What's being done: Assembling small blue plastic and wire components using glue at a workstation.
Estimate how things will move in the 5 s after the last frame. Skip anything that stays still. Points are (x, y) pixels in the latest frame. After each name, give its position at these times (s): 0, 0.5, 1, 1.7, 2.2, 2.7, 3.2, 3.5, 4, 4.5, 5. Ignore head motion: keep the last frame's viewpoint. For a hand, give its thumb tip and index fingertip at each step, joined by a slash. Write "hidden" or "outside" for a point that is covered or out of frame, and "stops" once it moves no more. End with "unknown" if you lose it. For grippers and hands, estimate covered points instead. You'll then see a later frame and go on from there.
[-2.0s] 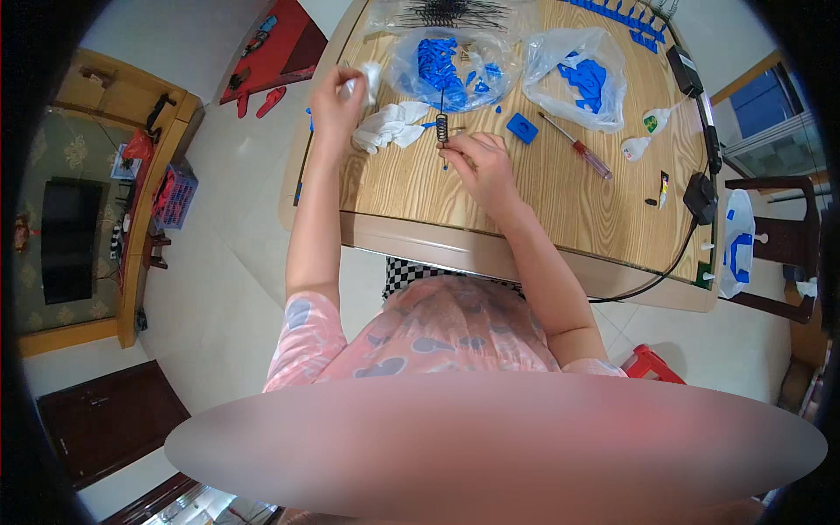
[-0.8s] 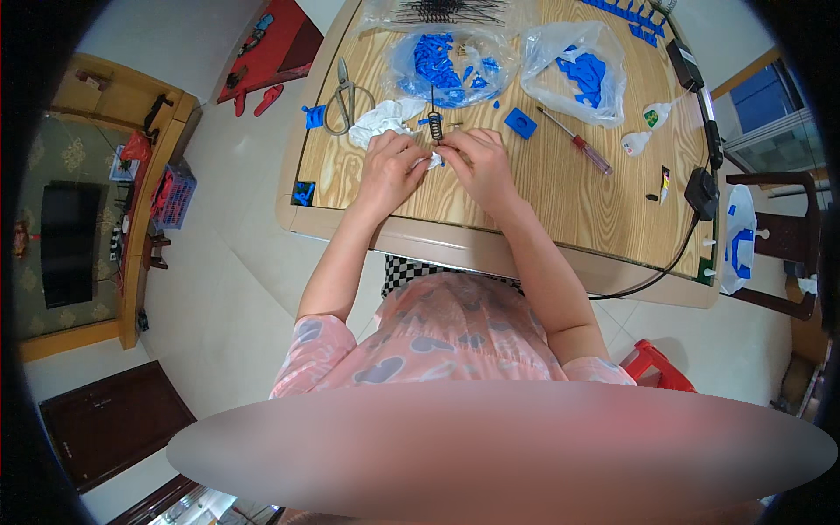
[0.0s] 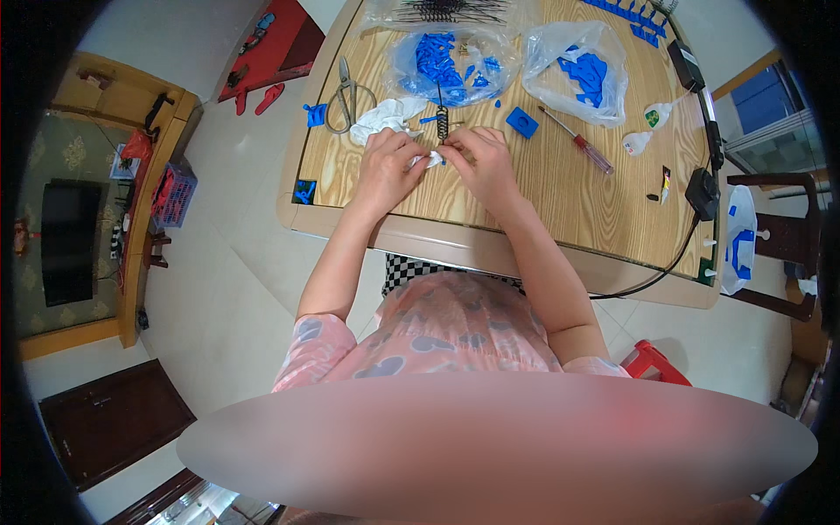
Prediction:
small white tissue: (433, 159) (433, 159) (424, 155) hidden hidden hidden (398, 150) (400, 179) (421, 177) (433, 171) (438, 172)
left hand: (425, 161)/(423, 153) (427, 159)/(424, 152) (422, 159)/(424, 146) (433, 162)/(430, 157) (428, 168)/(426, 165) (428, 171)/(428, 166) (398, 134)/(393, 131) (369, 147)/(365, 138) (422, 193)/(428, 185) (424, 185)/(434, 175) (428, 181)/(436, 173)

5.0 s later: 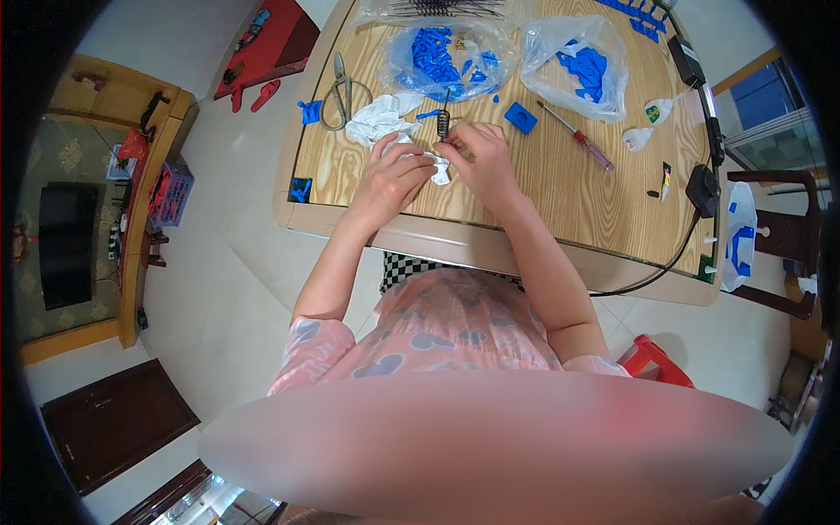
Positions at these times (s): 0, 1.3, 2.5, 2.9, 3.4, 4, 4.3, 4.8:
black coiled wire with blue tip: (442, 123) (443, 125) (446, 125) (451, 123) (449, 125) (488, 118) (503, 103) (509, 99)
small white tissue: (436, 168) (442, 169) hidden (379, 110) (366, 16) (359, 51) stops
right hand: (439, 148)/(451, 146) (440, 150)/(451, 146) (437, 152)/(452, 147) (440, 150)/(456, 146) (439, 151)/(454, 148) (449, 141)/(460, 134) (459, 131)/(464, 123) (468, 122)/(471, 122)

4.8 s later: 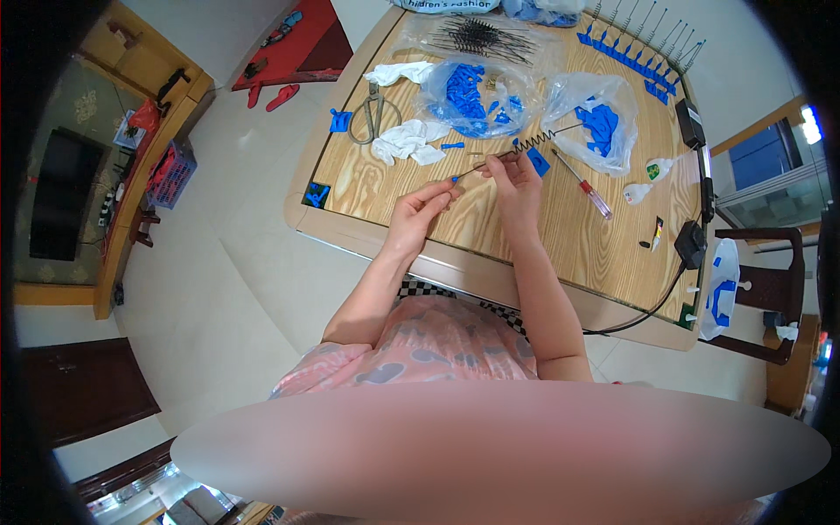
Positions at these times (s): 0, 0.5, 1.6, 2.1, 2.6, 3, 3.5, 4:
black coiled wire with blue tip: (529, 143) (531, 144) (541, 146) (532, 148) (531, 150) (521, 164) (529, 165) (532, 163)
large crumpled white tissue: (408, 142) (408, 142) (442, 166) stops
left hand: (447, 196)/(452, 182) (449, 201)/(453, 183) (435, 174)/(433, 170) (446, 180)/(446, 170) (444, 176)/(443, 171) (434, 169)/(434, 163) (424, 167)/(423, 163) (432, 172)/(428, 168)

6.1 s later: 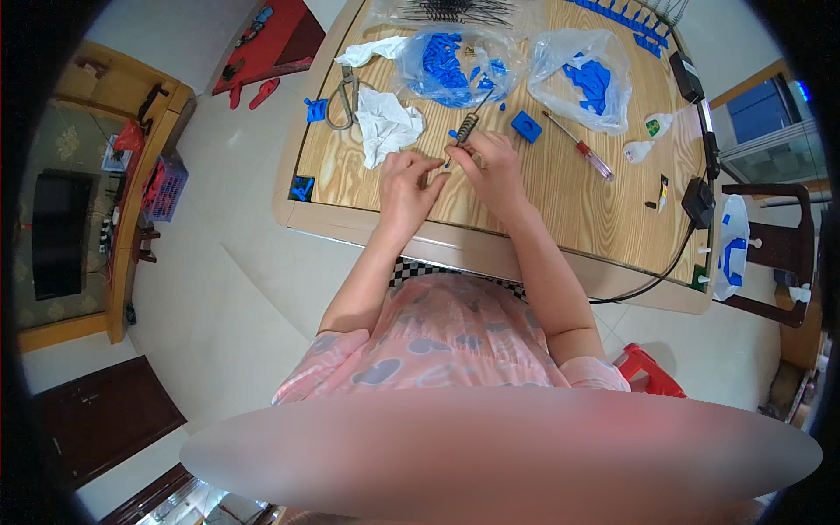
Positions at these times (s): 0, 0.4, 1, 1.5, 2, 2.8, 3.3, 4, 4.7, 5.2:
black coiled wire with blue tip: (466, 127) (468, 130) (442, 148) (433, 154) (452, 135) (475, 115) (463, 111) (489, 111) (501, 113) (495, 118)
left hand: (441, 178)/(436, 164) (441, 174)/(434, 169) (434, 177)/(432, 171) (429, 180)/(428, 173) (434, 176)/(430, 168) (429, 175)/(425, 169) (438, 183)/(431, 177) (424, 171)/(422, 167) stops
right hand: (450, 154)/(461, 151) (445, 160)/(454, 153) (443, 163)/(448, 157) (437, 168)/(450, 166) (444, 159)/(444, 150) (458, 144)/(447, 137) (456, 147)/(448, 146) (465, 137)/(451, 135) (470, 133)/(456, 133) (465, 136)/(449, 136)

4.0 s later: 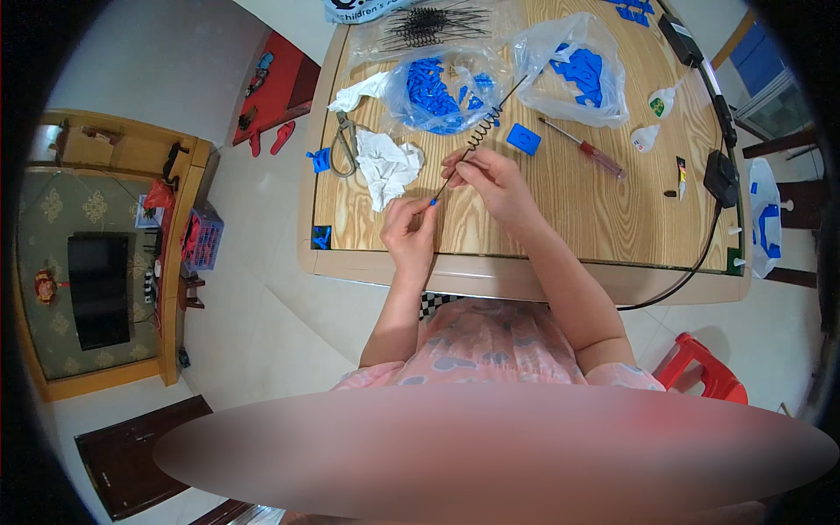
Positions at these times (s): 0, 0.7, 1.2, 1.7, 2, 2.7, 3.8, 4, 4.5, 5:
black coiled wire with blue tip: (482, 131) (493, 132) (488, 138) (493, 140) (477, 146) stops
right hand: (461, 166)/(448, 166) (465, 161)/(452, 163) (461, 165)/(446, 167) (478, 148)/(465, 138) (472, 159)/(459, 142) (467, 165)/(461, 150) (464, 167)/(477, 159) (463, 166)/(478, 160) stops

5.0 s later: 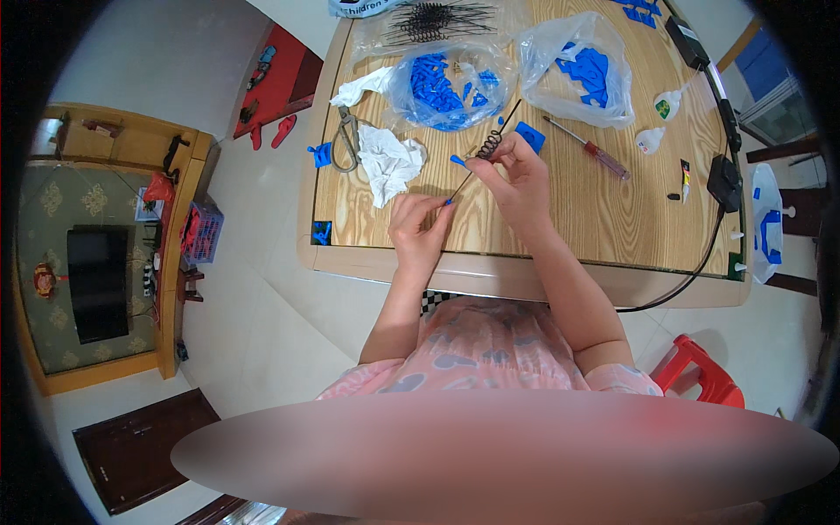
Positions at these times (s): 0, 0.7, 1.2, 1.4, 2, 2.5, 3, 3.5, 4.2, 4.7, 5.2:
black coiled wire with blue tip: (487, 147) (485, 140) (543, 109) (549, 104) (546, 137) stops
blue rectangular plastic block: (530, 136) (530, 136) (530, 136) (530, 136) (530, 136) (497, 121) (508, 123) (490, 138) (509, 178) (491, 197) (494, 163)
left hand: (449, 205)/(442, 199) (445, 204)/(440, 198) (450, 201)/(448, 198) (447, 197)/(446, 193) (454, 196)/(451, 194) (456, 136)/(455, 131) (467, 125)/(466, 111) (475, 131)/(488, 116) (459, 162)/(455, 150) (453, 158)/(446, 151) (474, 169)/(477, 158)
right hand: (466, 165)/(487, 161) (469, 156)/(480, 154) (526, 122)/(533, 106) (547, 113)/(552, 100) (537, 141)/(548, 126) (521, 127)/(519, 114) (521, 130)/(518, 121) (501, 145)/(504, 132) (521, 162)/(519, 149) (512, 180)/(499, 163) (497, 178)/(500, 150)

